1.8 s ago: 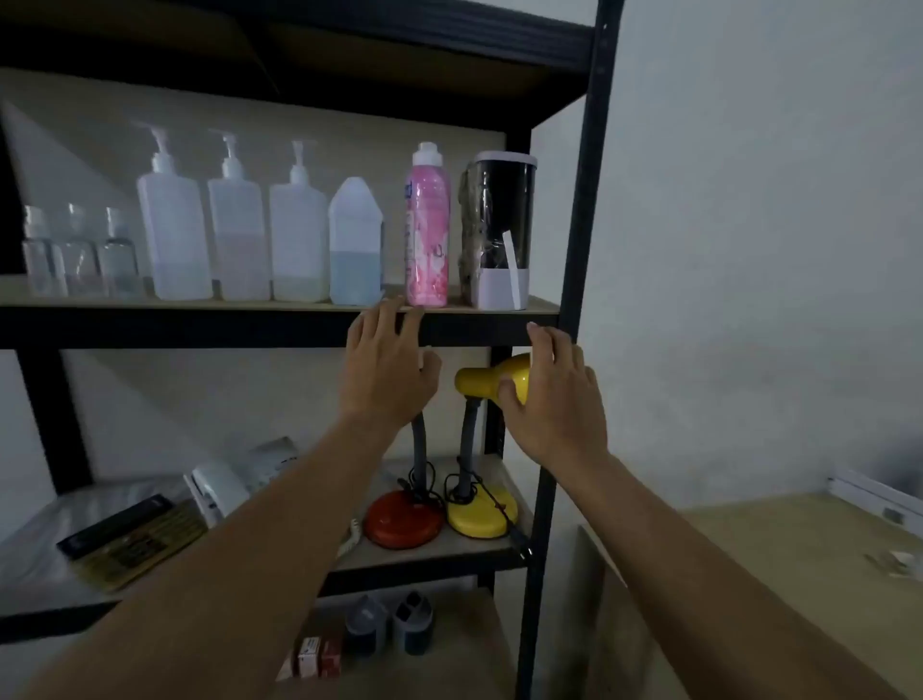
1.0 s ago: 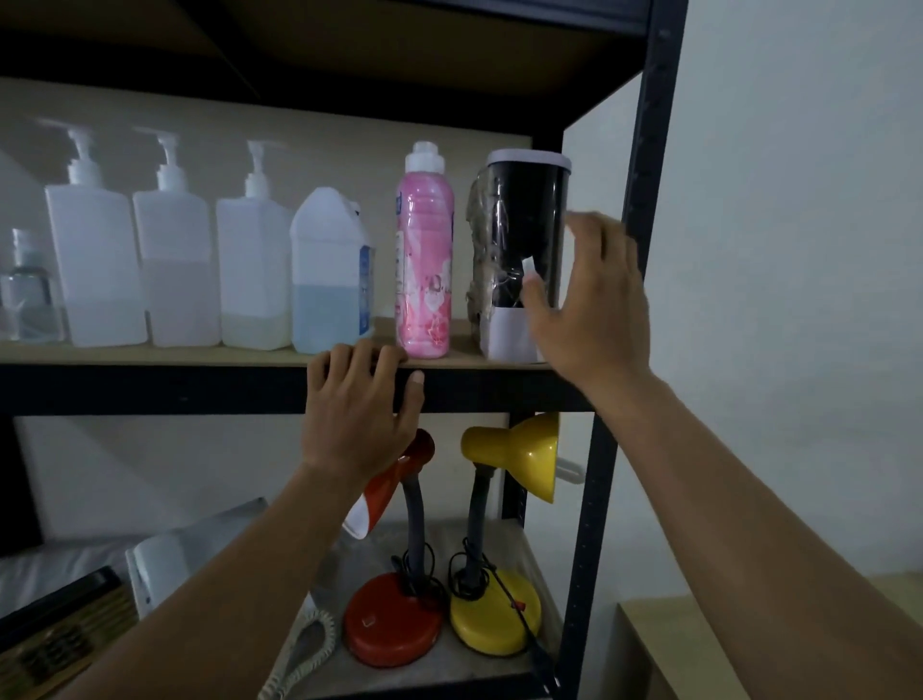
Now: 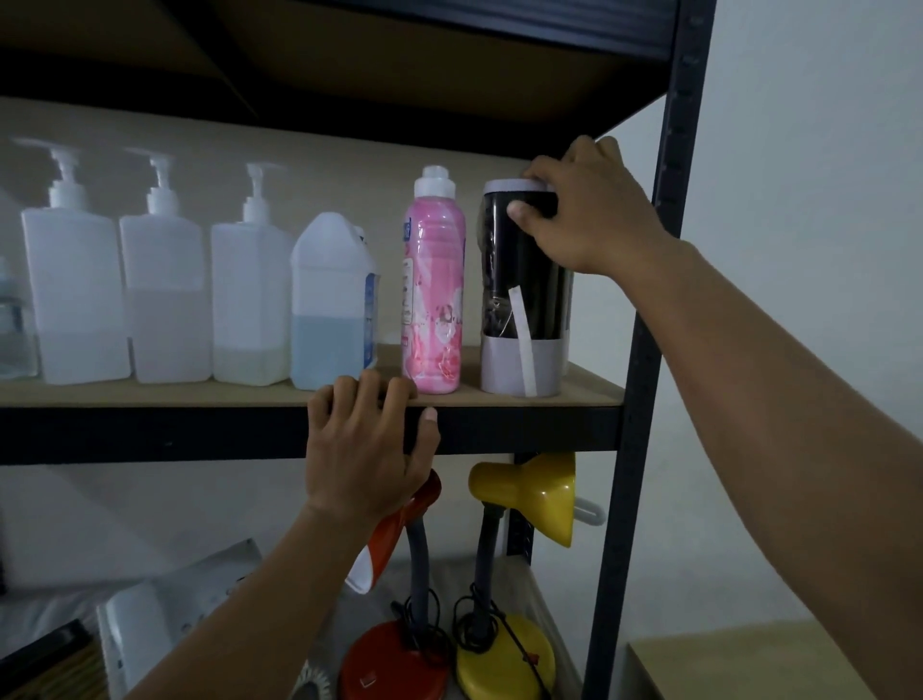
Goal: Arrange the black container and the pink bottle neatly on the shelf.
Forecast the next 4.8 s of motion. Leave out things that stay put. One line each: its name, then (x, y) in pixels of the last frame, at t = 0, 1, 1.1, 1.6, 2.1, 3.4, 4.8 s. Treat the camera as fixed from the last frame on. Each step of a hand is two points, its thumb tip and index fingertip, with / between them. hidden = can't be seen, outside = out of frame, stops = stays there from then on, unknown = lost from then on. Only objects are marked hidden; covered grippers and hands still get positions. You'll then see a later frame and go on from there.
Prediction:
left hand: (424, 409)/(393, 403) (423, 408)/(392, 402) (422, 409)/(391, 400) (421, 408)/(389, 400) (422, 407)/(389, 398) (423, 408)/(391, 400) (449, 357)/(405, 337)
right hand: (515, 205)/(526, 175) (512, 218)/(530, 192) (509, 213)/(529, 197) (501, 204)/(516, 193) (521, 260)/(524, 200) (513, 275)/(529, 196) (485, 442)/(516, 405)

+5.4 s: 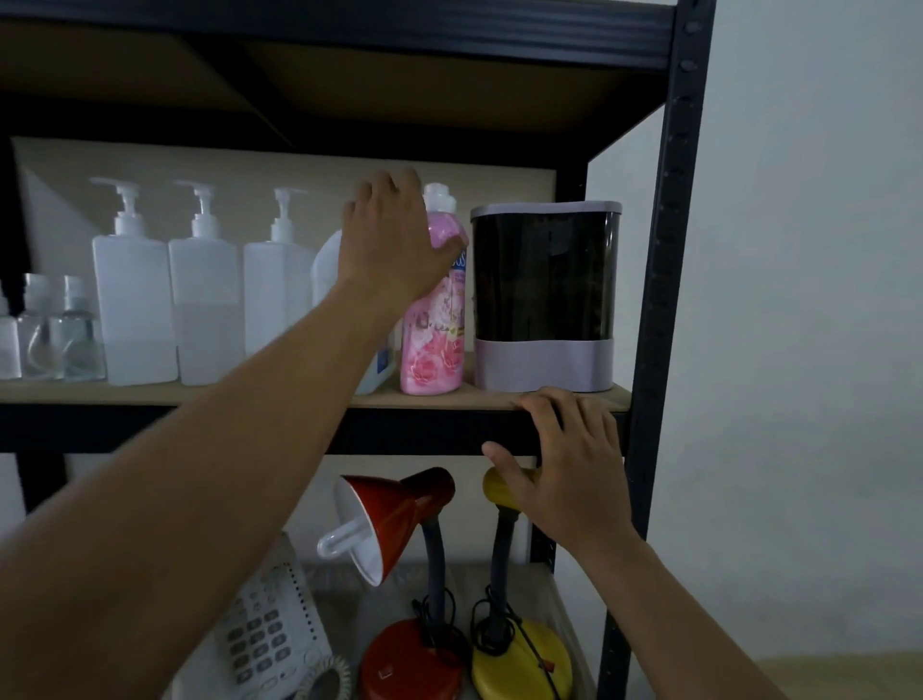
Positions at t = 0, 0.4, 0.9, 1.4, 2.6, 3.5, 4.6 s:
plastic jug with blue label: (372, 361) (372, 361) (372, 361) (372, 361) (372, 361) (272, 309) (263, 308)
left hand: (461, 240)/(411, 191) (452, 237)/(418, 179) (452, 231)/(424, 178) (432, 242)/(430, 190) (382, 264)/(349, 208) (379, 252)/(338, 222) (334, 250)/(333, 222)

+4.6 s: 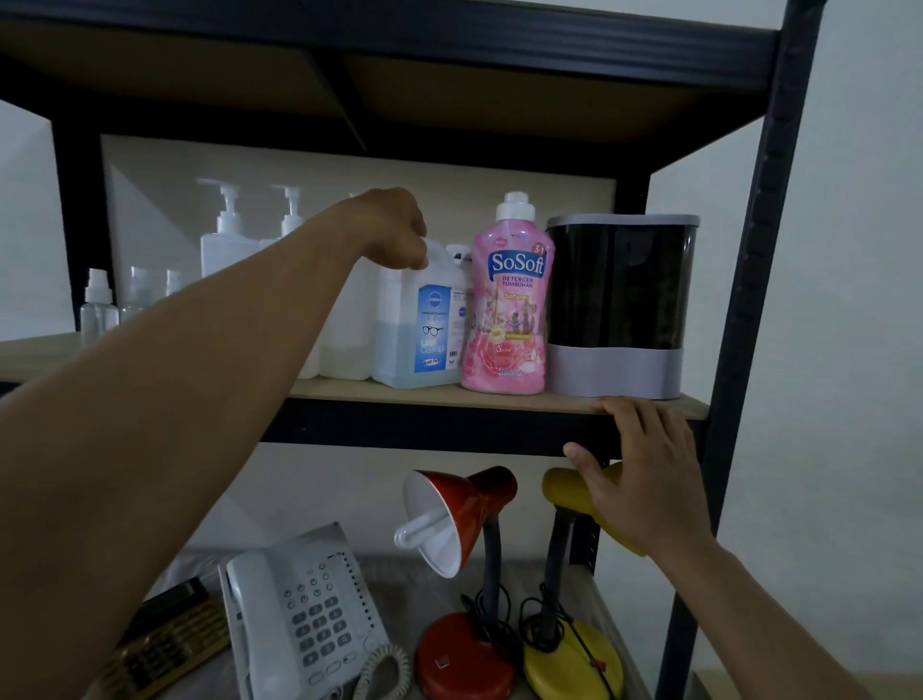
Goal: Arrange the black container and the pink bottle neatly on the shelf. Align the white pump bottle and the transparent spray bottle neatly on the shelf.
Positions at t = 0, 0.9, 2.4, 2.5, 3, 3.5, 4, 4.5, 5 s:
left hand: (425, 256)/(420, 228) (398, 238)/(411, 230) (399, 304)/(418, 235) (398, 301)/(417, 234) (397, 300)/(417, 238) (407, 297)/(422, 225) (407, 321)/(415, 307) (342, 385)/(336, 392) (315, 381)/(309, 392)
right hand: (571, 443)/(597, 410) (571, 444)/(598, 412) (522, 422)/(550, 408) (522, 421)/(549, 408) (521, 421)/(549, 408) (521, 421)/(547, 409) (503, 422)/(523, 409) (407, 383)/(432, 400) (352, 217)/(370, 217)

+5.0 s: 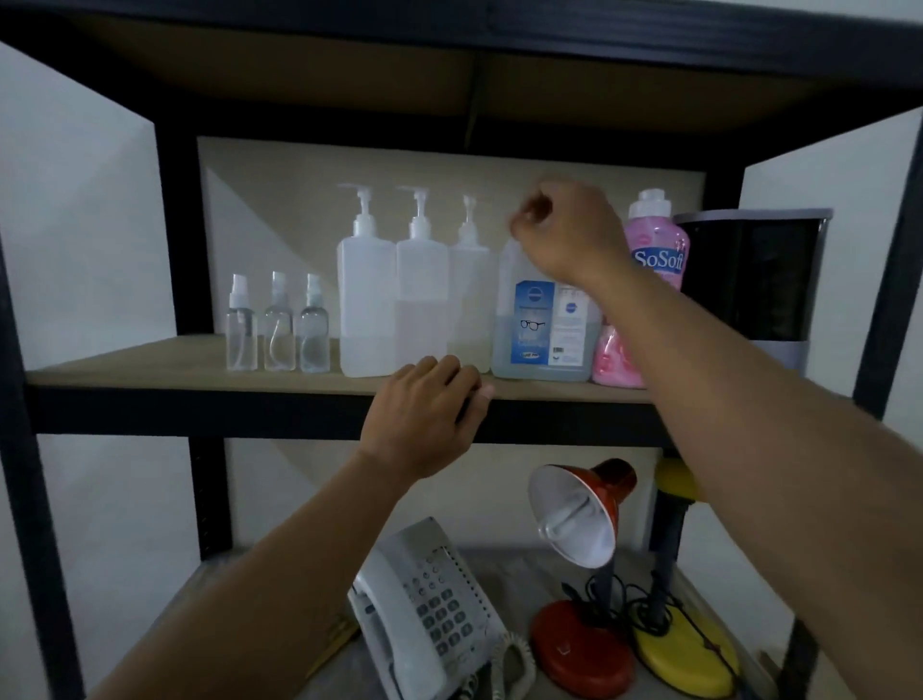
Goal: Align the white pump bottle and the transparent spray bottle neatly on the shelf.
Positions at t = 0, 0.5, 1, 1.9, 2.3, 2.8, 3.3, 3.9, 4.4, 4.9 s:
white translucent pump bottle: (470, 300) (472, 300) (471, 300) (470, 300) (470, 300) (470, 299) (470, 299) (469, 298) (466, 298) (424, 321)
left hand: (483, 381)/(465, 391) (482, 384)/(463, 389) (482, 383)/(463, 388) (480, 382)/(462, 390) (479, 384)/(462, 390) (479, 383)/(463, 390) (479, 382)/(462, 390) (480, 382)/(462, 390) (480, 382)/(462, 388) (451, 390)/(430, 390)
right hand: (510, 218)/(520, 217) (467, 203)/(479, 216) (451, 214)/(473, 195) (479, 209)/(470, 195) (469, 211)/(473, 200) (470, 259)/(479, 227) (474, 256)/(482, 224) (461, 204)/(470, 199) (463, 214)/(470, 185) (411, 227)/(439, 216)

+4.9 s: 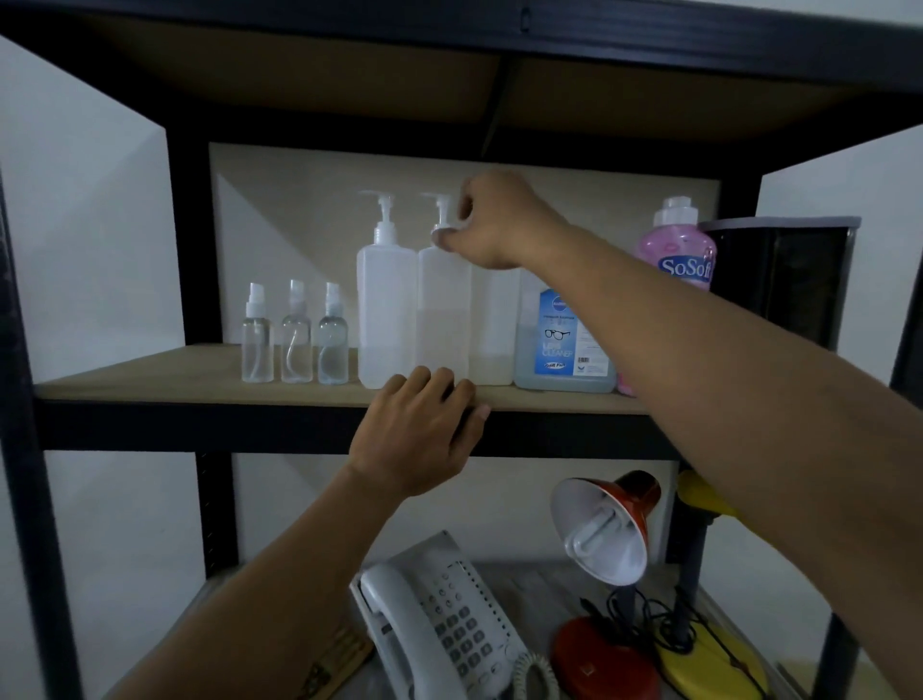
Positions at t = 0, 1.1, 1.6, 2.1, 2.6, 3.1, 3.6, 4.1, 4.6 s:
white translucent pump bottle: (444, 309) (444, 309) (444, 309) (444, 309) (444, 309) (444, 309) (438, 309) (426, 310) (424, 310)
white pump bottle: (387, 310) (387, 310) (373, 311) (370, 309) stops
left hand: (479, 401)/(455, 401) (474, 399)/(453, 398) (476, 399)/(455, 392) (476, 400)/(454, 398) (476, 401)/(454, 400) (477, 404)/(453, 400) (452, 400)/(428, 398) stops
right hand: (436, 234)/(464, 222) (339, 239)/(383, 215) (360, 250)/(380, 230) (374, 256)/(390, 233) (361, 250)/(393, 225) (454, 247)/(467, 235) (414, 248)/(453, 233) (409, 256)/(445, 243) (422, 262)/(444, 233)

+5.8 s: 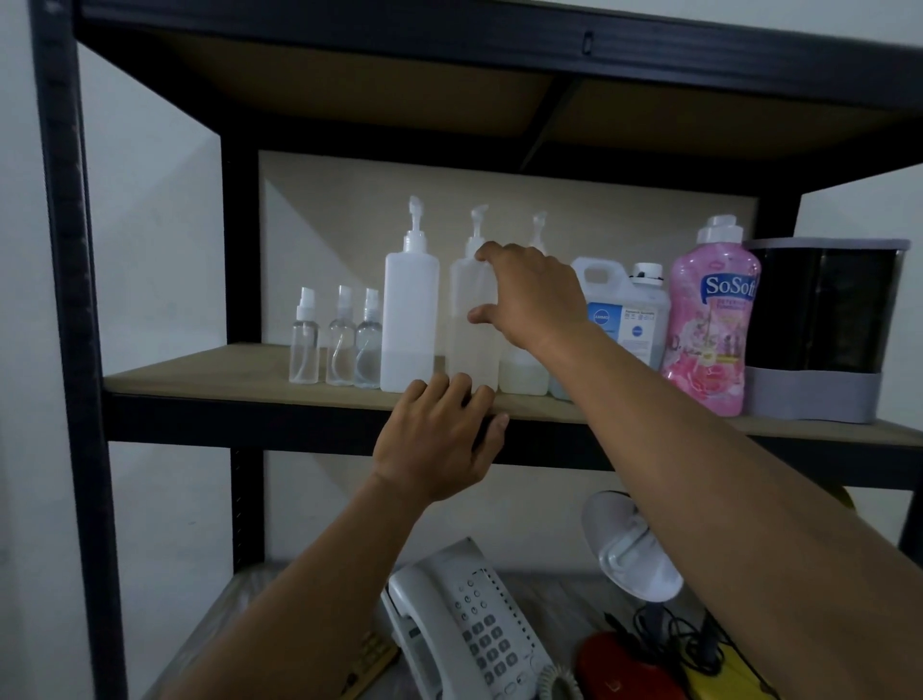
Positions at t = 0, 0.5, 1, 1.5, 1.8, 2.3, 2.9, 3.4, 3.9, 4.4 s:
left hand: (496, 408)/(469, 405) (477, 413)/(453, 412) (383, 405)/(375, 415) (358, 318)/(360, 302) (351, 294)/(371, 261) (369, 300)/(385, 261) (380, 299)/(372, 280) (384, 311)/(366, 295) (344, 309)/(351, 270) (349, 315)/(358, 275)
right hand: (467, 309)/(483, 247) (462, 305)/(472, 268) (404, 386)/(428, 418) (394, 411)/(420, 409) (394, 408)/(421, 407) stops

